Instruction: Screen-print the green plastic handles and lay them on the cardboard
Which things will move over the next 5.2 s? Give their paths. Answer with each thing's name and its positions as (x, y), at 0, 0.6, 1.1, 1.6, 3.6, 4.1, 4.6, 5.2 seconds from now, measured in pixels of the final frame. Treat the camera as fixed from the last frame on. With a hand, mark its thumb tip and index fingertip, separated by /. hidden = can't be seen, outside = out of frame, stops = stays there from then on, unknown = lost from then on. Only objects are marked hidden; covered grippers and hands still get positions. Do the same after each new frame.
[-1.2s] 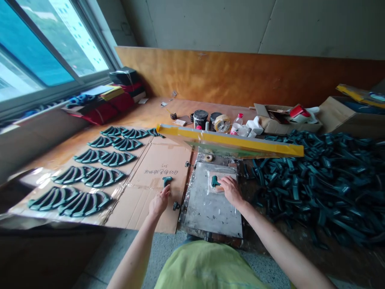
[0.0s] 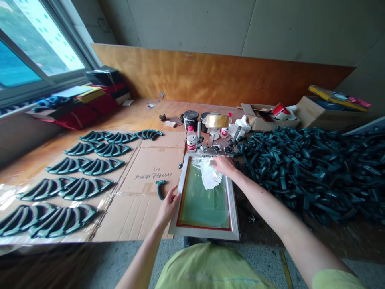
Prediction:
hinged screen-printing frame with green mesh: (205, 197) (205, 197) (205, 196) (214, 142) hidden (205, 196) (205, 197) (209, 183)
small ink squeegee: (214, 163) (216, 174) (215, 152) hidden (216, 149) (214, 166) (214, 175) (214, 148)
green plastic handle: hidden hidden hidden (214, 180) hidden (154, 191) stops
left hand: (180, 193)/(178, 187) (179, 193)/(179, 189) (176, 186)/(177, 181) (168, 143)/(176, 144) unknown
right hand: (213, 166)/(214, 164) (220, 176)/(215, 179) (216, 157)/(212, 143) (221, 184)/(219, 176) (235, 165)/(230, 165) (216, 169)/(214, 170) (220, 177)/(214, 179) (226, 150)/(225, 144)

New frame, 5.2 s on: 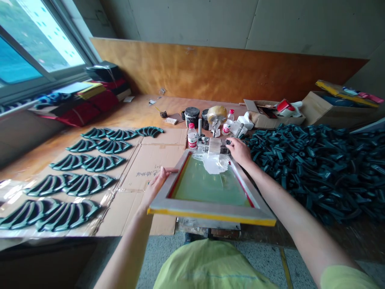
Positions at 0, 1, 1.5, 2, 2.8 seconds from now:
hinged screen-printing frame with green mesh: (209, 181) (222, 139) (222, 139) (210, 180) (205, 194)
small ink squeegee: (215, 146) (215, 146) (215, 146) (215, 146) (219, 180)
green plastic handle: hidden (245, 203) (216, 178) hidden hidden
right hand: (228, 148)/(226, 142) (248, 207)/(249, 206) (220, 181)/(216, 180) (232, 171)/(227, 164) (225, 179)/(219, 182)

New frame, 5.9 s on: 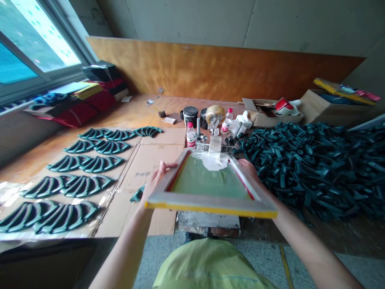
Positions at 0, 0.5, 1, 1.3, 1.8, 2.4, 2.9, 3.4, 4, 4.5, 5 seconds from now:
hinged screen-printing frame with green mesh: (209, 177) (204, 193) (204, 194) (205, 195) (216, 141) (225, 143) stops
small ink squeegee: (215, 144) (213, 165) (211, 176) (214, 157) hidden hidden hidden hidden (213, 138) stops
green plastic handle: (161, 184) (161, 184) (161, 184) (161, 184) (161, 184) (161, 184) (161, 184) (160, 184) (161, 166) (153, 140) (151, 143)
green plastic handle: (154, 187) (154, 187) (154, 187) (154, 187) (154, 187) (154, 187) (154, 187) (153, 186) (152, 164) (145, 139) (145, 142)
green plastic handle: (145, 191) (145, 191) (145, 191) (145, 191) (145, 191) (145, 191) (145, 191) (146, 189) (148, 166) (141, 140) (141, 141)
green plastic handle: (137, 196) (137, 196) (137, 196) (137, 196) (137, 196) (137, 196) (137, 196) (138, 195) (140, 167) (135, 140) (136, 142)
green plastic handle: hidden hidden hidden hidden (215, 177) (181, 197) (134, 208) (131, 204) (135, 172) (131, 142) (131, 143)
green plastic handle: hidden hidden hidden hidden hidden hidden (240, 162) (244, 160) (215, 178) hidden hidden
left hand: (166, 163)/(177, 167) (179, 190)/(174, 184) (179, 190)/(175, 184) (178, 188)/(174, 181) (164, 137)/(176, 143) (180, 195)/(187, 202) (134, 205)/(143, 210) (157, 190)/(147, 192) (162, 174)/(155, 172) (153, 147)/(148, 145) (163, 142)/(160, 140)
right hand: (235, 163)/(232, 162) (216, 169)/(214, 168) (219, 176)/(212, 178) (214, 163)/(210, 154) (228, 167)/(228, 165) (216, 187)/(212, 187) (239, 165)/(239, 161) (241, 162)/(243, 153) (220, 179)/(218, 178) unknown

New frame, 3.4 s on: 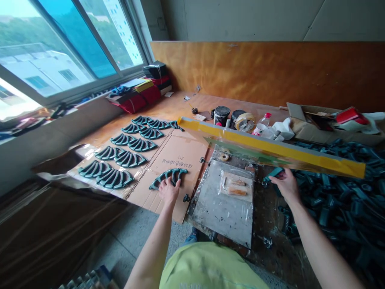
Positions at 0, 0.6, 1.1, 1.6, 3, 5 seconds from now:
hinged screen-printing frame with green mesh: (256, 149) (256, 149) (256, 149) (256, 149) (219, 197) (224, 140)
small ink squeegee: hidden (241, 143) (241, 143) (241, 143) (239, 186) hidden
green plastic handle: (180, 175) (184, 159) (182, 134) stops
green plastic handle: (174, 176) (177, 155) (177, 131) stops
green plastic handle: (168, 176) (174, 155) (173, 131) stops
green plastic handle: (161, 179) (167, 155) (168, 130) stops
green plastic handle: (155, 185) (163, 158) (165, 132) stops
green plastic handle: (273, 175) (233, 185) hidden hidden hidden (175, 187)
left hand: (177, 179)/(168, 178) (184, 166)/(178, 163) (181, 140)/(178, 137) (191, 137)/(188, 134) (195, 188)/(195, 181) (179, 186)/(174, 192)
right hand: (268, 176)/(273, 167) (238, 188)/(237, 186) unknown

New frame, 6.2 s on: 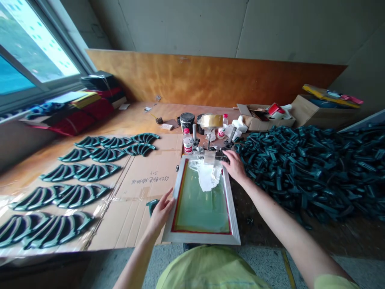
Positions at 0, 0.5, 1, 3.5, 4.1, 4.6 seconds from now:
hinged screen-printing frame with green mesh: (203, 200) (203, 200) (203, 199) (202, 146) (205, 150) hidden
small ink squeegee: (209, 157) (212, 179) (213, 182) hidden hidden (210, 160)
green plastic handle: hidden hidden hidden (245, 174) (211, 182) hidden
left hand: (174, 198)/(173, 190) (177, 200)/(176, 195) (176, 199)/(175, 194) (159, 184)/(160, 192) (158, 145)/(169, 156) unknown
right hand: (223, 162)/(222, 153) (217, 179)/(213, 183) (214, 181)/(208, 181) (240, 179)/(241, 173) (219, 183)/(213, 179) (211, 164)/(209, 157)

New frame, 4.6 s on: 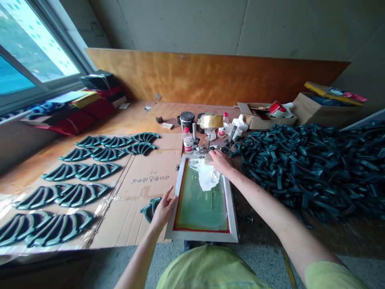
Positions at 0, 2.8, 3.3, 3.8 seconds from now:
hinged screen-printing frame with green mesh: hidden (203, 146) (203, 191) (203, 197)
small ink squeegee: (210, 159) hidden (210, 151) (213, 163)
right hand: (211, 163)/(209, 156) (218, 183)/(214, 180) (234, 164)/(229, 164) (214, 166)/(214, 164)

